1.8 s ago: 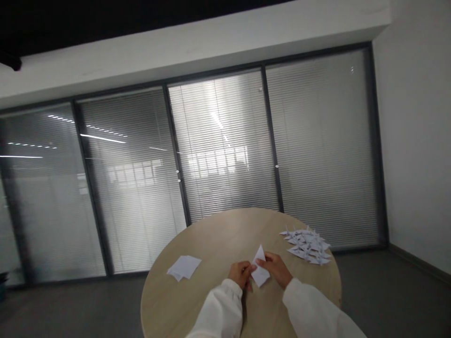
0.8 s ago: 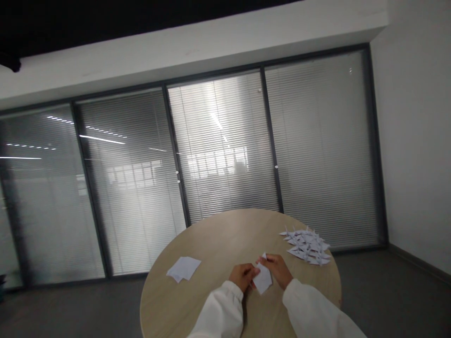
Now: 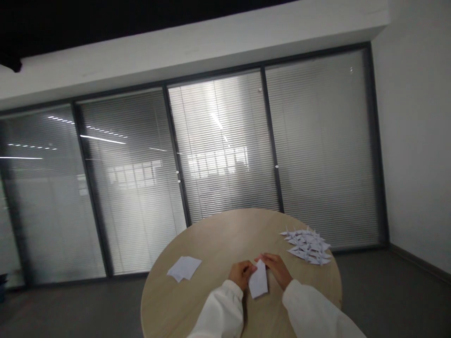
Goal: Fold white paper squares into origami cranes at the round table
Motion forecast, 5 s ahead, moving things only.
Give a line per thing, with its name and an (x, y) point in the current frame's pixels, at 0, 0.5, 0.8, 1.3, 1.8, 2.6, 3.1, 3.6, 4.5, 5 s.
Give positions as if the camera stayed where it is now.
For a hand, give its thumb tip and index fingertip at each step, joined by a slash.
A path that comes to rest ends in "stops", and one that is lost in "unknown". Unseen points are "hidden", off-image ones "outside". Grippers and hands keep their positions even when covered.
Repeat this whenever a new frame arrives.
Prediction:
partly folded white origami paper: (259, 280) (261, 273) (261, 269) (258, 269) (253, 269) (251, 268) (248, 265) (252, 267) (248, 270) (248, 270)
left hand: (256, 267)/(255, 275) (260, 276)/(257, 262) (258, 282)/(257, 258) (252, 271)/(256, 260) (250, 259)/(251, 261) (249, 258)/(249, 261) (243, 253)/(243, 257) (246, 255)/(248, 257) (241, 253)/(243, 262) (242, 253)/(245, 257)
right hand: (261, 255)/(256, 261) (267, 250)/(262, 258) (269, 249)/(263, 255) (266, 250)/(263, 259) (260, 255)/(260, 264) (258, 267)/(257, 263) (256, 270)/(255, 268) (259, 259)/(256, 255) (256, 265)/(251, 265) (256, 267)/(251, 267)

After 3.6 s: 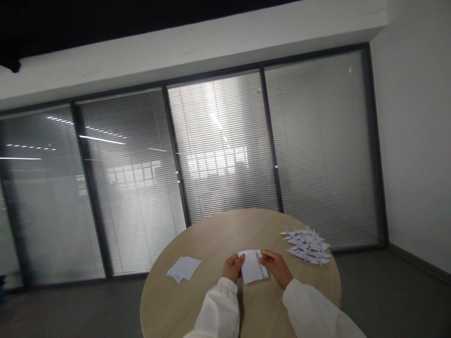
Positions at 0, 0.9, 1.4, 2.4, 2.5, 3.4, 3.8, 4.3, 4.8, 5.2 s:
partly folded white origami paper: (252, 267) (248, 270) (248, 270) (250, 277) (250, 277) (251, 281) stops
left hand: (246, 255)/(248, 257) (241, 253)/(243, 262) (242, 252)/(245, 257) (252, 260)/(247, 265) (252, 260)/(247, 265) (248, 255)/(247, 264) (246, 255)/(245, 265) (251, 258)/(247, 261) (255, 265)/(248, 264) (255, 266)/(248, 265)
right hand: (259, 259)/(256, 255) (256, 265)/(251, 265) (256, 266)/(251, 267) (254, 271)/(257, 276) (254, 271)/(256, 276) (253, 277)/(259, 279) (252, 278)/(259, 280) (253, 275)/(259, 278) (254, 268)/(258, 275) (254, 269)/(259, 277)

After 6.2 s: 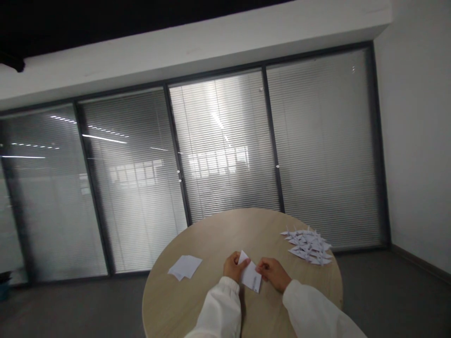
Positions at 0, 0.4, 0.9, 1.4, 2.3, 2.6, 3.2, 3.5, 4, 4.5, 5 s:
partly folded white origami paper: (250, 274) (249, 277) (249, 277) (249, 276) (256, 266) (262, 270) (260, 282) (249, 263) (248, 261) (251, 264) (253, 267)
left hand: (250, 260)/(245, 260) (251, 263)/(247, 262) (249, 258)/(247, 263) (246, 254)/(248, 263) (245, 251)/(249, 260) (252, 259)/(254, 266) (257, 269)/(251, 280) (246, 255)/(245, 265) (244, 255)/(245, 262) (253, 265)/(254, 265) (257, 268)/(259, 272)
right hand: (255, 268)/(259, 274) (254, 270)/(257, 276) (254, 271)/(256, 275) (254, 270)/(257, 275) (262, 253)/(263, 258) (264, 251)/(265, 257) (258, 260)/(257, 264) (260, 260)/(255, 251) (254, 272)/(252, 268) (256, 265)/(259, 266) (258, 267)/(261, 266)

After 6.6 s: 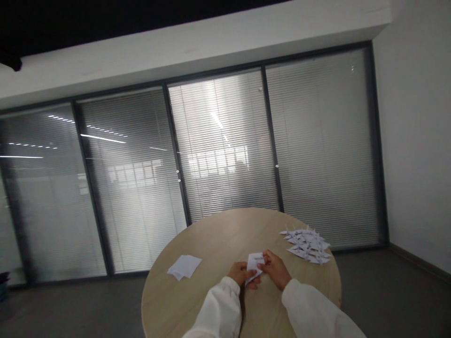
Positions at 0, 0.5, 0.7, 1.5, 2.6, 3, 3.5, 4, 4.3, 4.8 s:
partly folded white origami paper: (254, 266) (256, 268) (259, 269) (261, 259) (262, 257) (256, 259) (255, 262) stops
left hand: (258, 272)/(257, 272) (259, 275)/(257, 276) (260, 277)/(259, 278) (248, 258)/(248, 256) (249, 258)/(244, 250) (251, 260)/(246, 255) (250, 259)/(242, 248) (252, 262)/(245, 249) (250, 257)/(244, 251) (245, 252)/(244, 254)
right hand: (259, 265)/(260, 260) (256, 266)/(256, 252) (256, 268)/(257, 253) (261, 257)/(263, 255) (262, 255)/(263, 253) (260, 259)/(260, 260) (257, 268)/(254, 262) (256, 267)/(261, 269) stops

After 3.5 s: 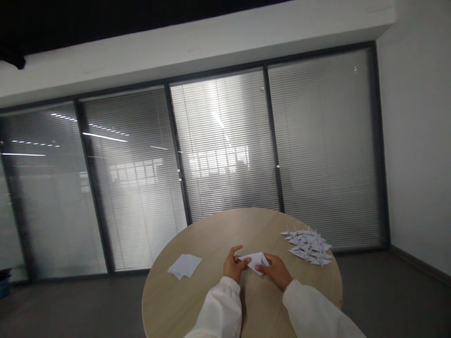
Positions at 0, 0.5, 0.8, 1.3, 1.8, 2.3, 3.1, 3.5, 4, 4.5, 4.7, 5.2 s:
left hand: (250, 258)/(242, 248) (252, 262)/(245, 249) (250, 257)/(245, 251) (245, 252)/(245, 254) (243, 251)/(243, 258) (246, 251)/(244, 259) (252, 258)/(252, 263) (250, 257)/(249, 263) (250, 257)/(250, 263) (251, 259)/(251, 267) stops
right hand: (257, 268)/(254, 262) (257, 267)/(262, 269) (258, 266)/(262, 268) (258, 265)/(262, 266) (258, 265)/(261, 266) (257, 266)/(262, 267) (257, 269)/(260, 268) (256, 271)/(256, 269) (256, 271)/(255, 270) (256, 271)/(254, 272) (256, 270)/(254, 270) (258, 261)/(260, 268)

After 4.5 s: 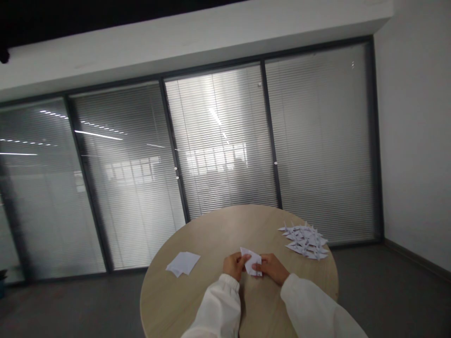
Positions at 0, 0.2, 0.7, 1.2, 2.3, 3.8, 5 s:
left hand: (249, 255)/(249, 263) (250, 254)/(249, 262) (250, 255)/(249, 265) (253, 257)/(253, 266) (252, 256)/(251, 269) (252, 260)/(247, 245) (249, 254)/(249, 261)
right hand: (254, 267)/(252, 268) (254, 266)/(252, 266) (256, 257)/(258, 263) (257, 256)/(260, 262) (259, 253)/(260, 260) (258, 252)/(258, 259) (258, 257)/(259, 254)

